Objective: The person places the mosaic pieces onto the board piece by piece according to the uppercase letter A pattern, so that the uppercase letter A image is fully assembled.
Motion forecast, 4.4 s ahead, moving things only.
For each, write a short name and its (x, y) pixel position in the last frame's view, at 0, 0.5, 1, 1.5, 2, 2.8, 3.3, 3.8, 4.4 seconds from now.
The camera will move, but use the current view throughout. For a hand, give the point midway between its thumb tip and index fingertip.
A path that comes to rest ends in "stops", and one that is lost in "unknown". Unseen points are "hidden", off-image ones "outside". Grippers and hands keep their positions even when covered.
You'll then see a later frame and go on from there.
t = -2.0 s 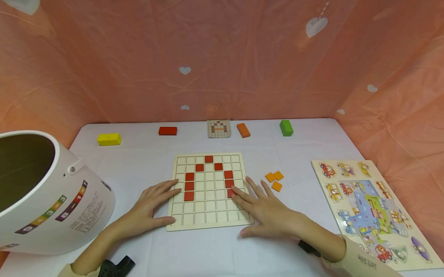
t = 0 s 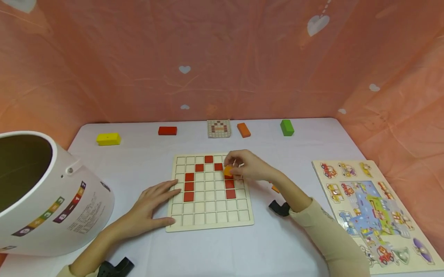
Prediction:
orange square mosaic tile: (228, 171) (202, 182) (202, 185) stops
orange square mosaic tile: (271, 178) (271, 178) (271, 178) (271, 178) (271, 178) (271, 178) (246, 177) (210, 181) (209, 185)
right hand: (226, 170) (198, 180) (200, 185) (202, 204) (221, 190) (266, 180) (242, 176) (206, 180) (205, 183)

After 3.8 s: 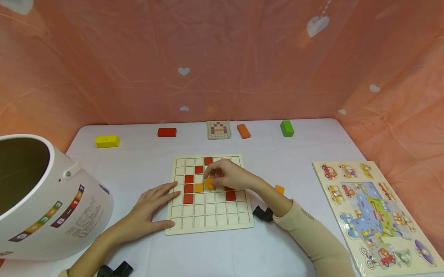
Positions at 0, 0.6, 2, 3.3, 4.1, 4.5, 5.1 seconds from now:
orange square mosaic tile: (280, 189) (280, 189) (280, 189) (243, 182) (219, 186) stops
right hand: (206, 182) (205, 185) (217, 197) (241, 181) (214, 185) (214, 183) (219, 179)

